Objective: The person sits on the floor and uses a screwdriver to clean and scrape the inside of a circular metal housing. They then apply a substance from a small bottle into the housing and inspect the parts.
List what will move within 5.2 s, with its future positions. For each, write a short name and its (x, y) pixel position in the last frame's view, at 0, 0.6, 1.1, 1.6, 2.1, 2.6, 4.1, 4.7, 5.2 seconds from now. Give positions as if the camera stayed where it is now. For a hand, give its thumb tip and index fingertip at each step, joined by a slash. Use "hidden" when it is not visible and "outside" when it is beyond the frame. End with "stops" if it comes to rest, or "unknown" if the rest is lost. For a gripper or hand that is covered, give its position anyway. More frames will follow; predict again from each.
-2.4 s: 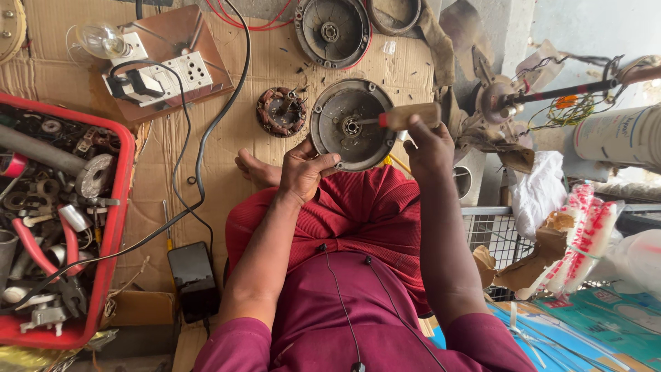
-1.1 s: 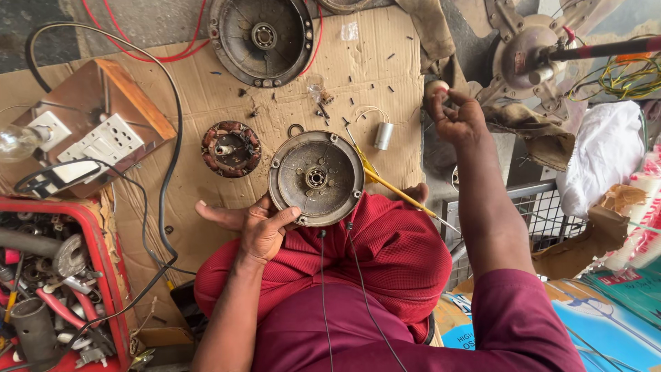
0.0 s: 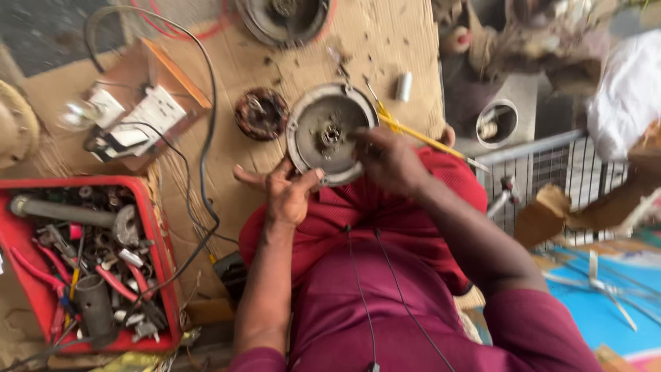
round metal fan housing cover with tan outside: (332, 134) (304, 114) (321, 143) (311, 139) (327, 116) (341, 99) (357, 134) (413, 75) (380, 101)
left hand: (318, 174)/(312, 146) (294, 160)/(293, 135) (342, 223)/(305, 108) (283, 143)/(319, 122) (298, 119)/(342, 118) (290, 96)/(326, 80) (356, 161)/(351, 103) (267, 126)/(306, 137) (333, 77)/(358, 53)
right hand: (359, 152)/(350, 133) (317, 171)/(311, 113) (329, 137)/(315, 140) (322, 155)/(312, 144) (329, 124)/(322, 120) (320, 134)/(314, 125) (355, 133)/(359, 107) (414, 72)/(421, 40) (382, 97)/(387, 59)

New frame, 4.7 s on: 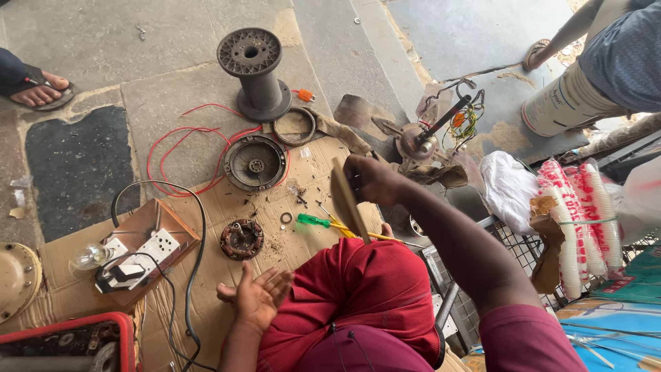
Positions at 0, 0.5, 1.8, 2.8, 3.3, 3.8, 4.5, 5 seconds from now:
round metal fan housing cover with tan outside: (349, 202) (330, 221) (317, 232) (385, 180) (393, 179) (387, 187) (333, 222) (325, 231)
left hand: (245, 262)/(280, 269) (292, 210)/(309, 194) (303, 249)/(308, 246) (251, 268)/(267, 273) (254, 269)/(267, 273) (286, 250)/(292, 250) (305, 198)/(332, 197) (304, 226)/(302, 203)
right hand: (350, 199)/(347, 180) (330, 218)/(328, 194) (323, 233)/(324, 214) (387, 174)/(381, 154) (394, 169)/(389, 154) (392, 176)/(386, 163) (333, 219)/(338, 204) (328, 222)/(325, 208)

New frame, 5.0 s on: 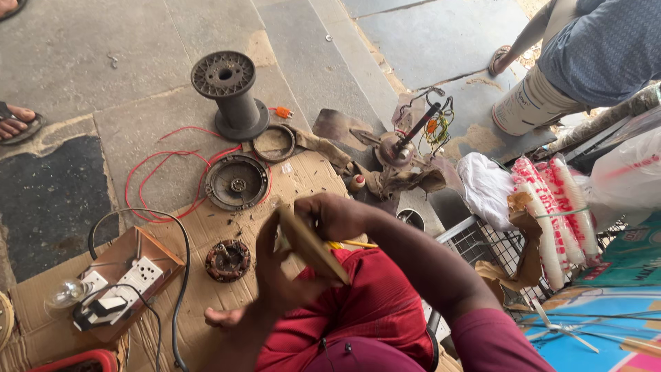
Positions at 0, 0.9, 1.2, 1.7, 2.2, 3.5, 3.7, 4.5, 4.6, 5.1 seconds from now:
round metal fan housing cover with tan outside: (311, 245) (361, 202) (367, 197) (374, 196) (384, 193) (382, 195) (383, 194) (382, 196) (382, 196) (366, 208)
left hand: (288, 243)/(286, 219) (235, 286)/(254, 288) (236, 286)/(254, 288) (233, 287)/(253, 287) (235, 291)/(255, 291) (242, 290)/(255, 291) (243, 289)/(256, 291) (245, 288)/(257, 290) (245, 288)/(257, 290) (312, 273)/(289, 246)
right hand: (313, 236)/(309, 223) (355, 195)/(345, 179) (365, 190)/(352, 173) (370, 189)/(358, 170) (383, 184)/(372, 168) (377, 188)/(366, 170) (376, 188)/(367, 171) (379, 187)/(368, 171) (379, 187)/(368, 171) (361, 203)/(350, 182)

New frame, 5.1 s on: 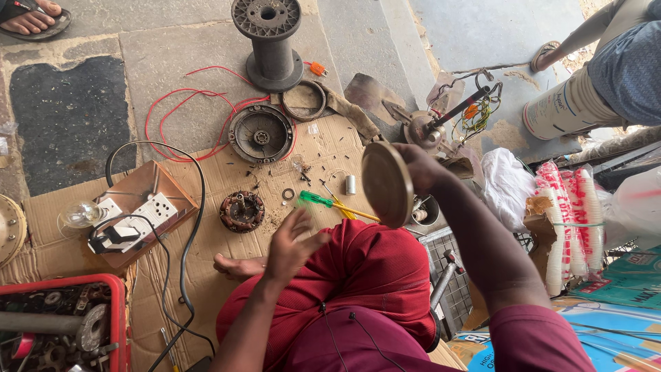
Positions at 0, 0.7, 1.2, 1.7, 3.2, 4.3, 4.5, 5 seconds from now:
round metal fan housing cover with tan outside: (386, 184) (353, 211) (343, 214) (345, 209) (347, 201) (360, 195) (353, 197) (346, 199)
left hand: (324, 239)/(302, 209) (359, 226)/(340, 180) (357, 249)/(323, 183) (323, 225)/(323, 203) (241, 248)/(261, 253) (245, 237)/(263, 241) (243, 220)/(254, 207) (343, 197)/(327, 160)
right hand: (383, 177)/(374, 154) (353, 207)/(354, 193) (342, 214)/(338, 201) (345, 212)/(339, 195) (398, 154)/(400, 155) (423, 128)/(402, 126) (410, 133)/(382, 135) (399, 136)/(388, 161)

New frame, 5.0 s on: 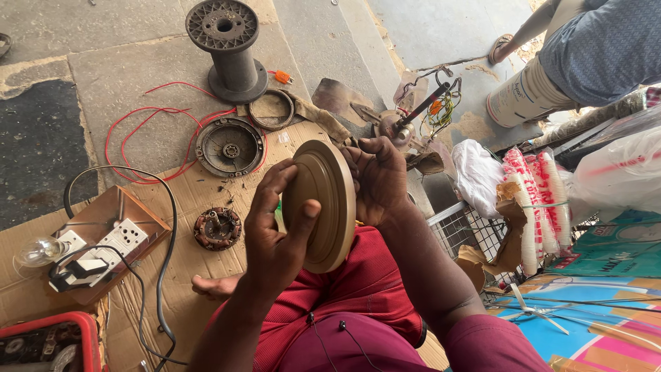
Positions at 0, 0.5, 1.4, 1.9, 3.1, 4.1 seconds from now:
round metal fan housing cover with tan outside: (318, 206) (315, 210) (317, 233) (309, 228) (333, 206) (341, 203)
left hand: (314, 205)/(295, 168) (326, 214)/(288, 159) (340, 275)/(284, 195) (336, 267)/(278, 198) (218, 254)/(247, 269) (264, 239)/(274, 240)
right hand: (366, 138)/(357, 164) (357, 143)/(354, 176) (325, 180)/(335, 204) (314, 183)/(324, 205) (354, 156)/(356, 179) (367, 153)/(357, 156)

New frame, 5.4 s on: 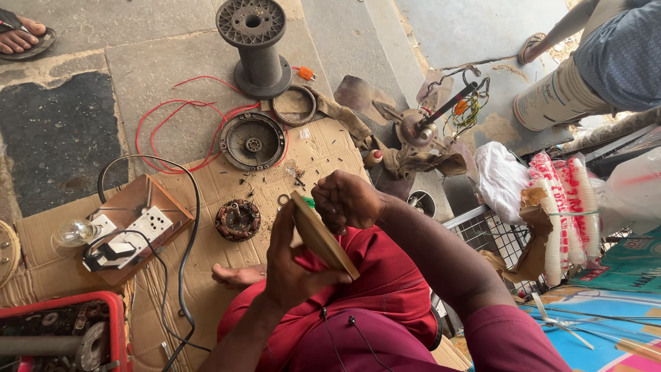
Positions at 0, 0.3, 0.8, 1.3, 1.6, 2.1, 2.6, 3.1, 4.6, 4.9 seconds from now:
round metal fan housing cover with tan outside: (323, 236) (318, 238) (335, 203) (355, 186) (354, 185) (359, 188) (362, 187) (366, 189) (268, 232) (242, 234)
left hand: (333, 261)/(298, 200) (296, 227)/(315, 215) (257, 245)/(289, 269) (249, 252)/(270, 263) (253, 255)/(272, 264) (251, 258)/(271, 264) (245, 260)/(269, 262) (246, 261)/(269, 263) (221, 223)/(261, 197) (192, 252)/(223, 218)
right hand: (323, 181)/(335, 208) (314, 187)/(327, 212) (361, 153)/(360, 174) (402, 142)/(399, 167) (412, 137)/(404, 169) (446, 139)/(429, 175) (458, 136)/(440, 176) (459, 140)/(438, 176) (331, 163)/(326, 170) (346, 175)/(339, 180)

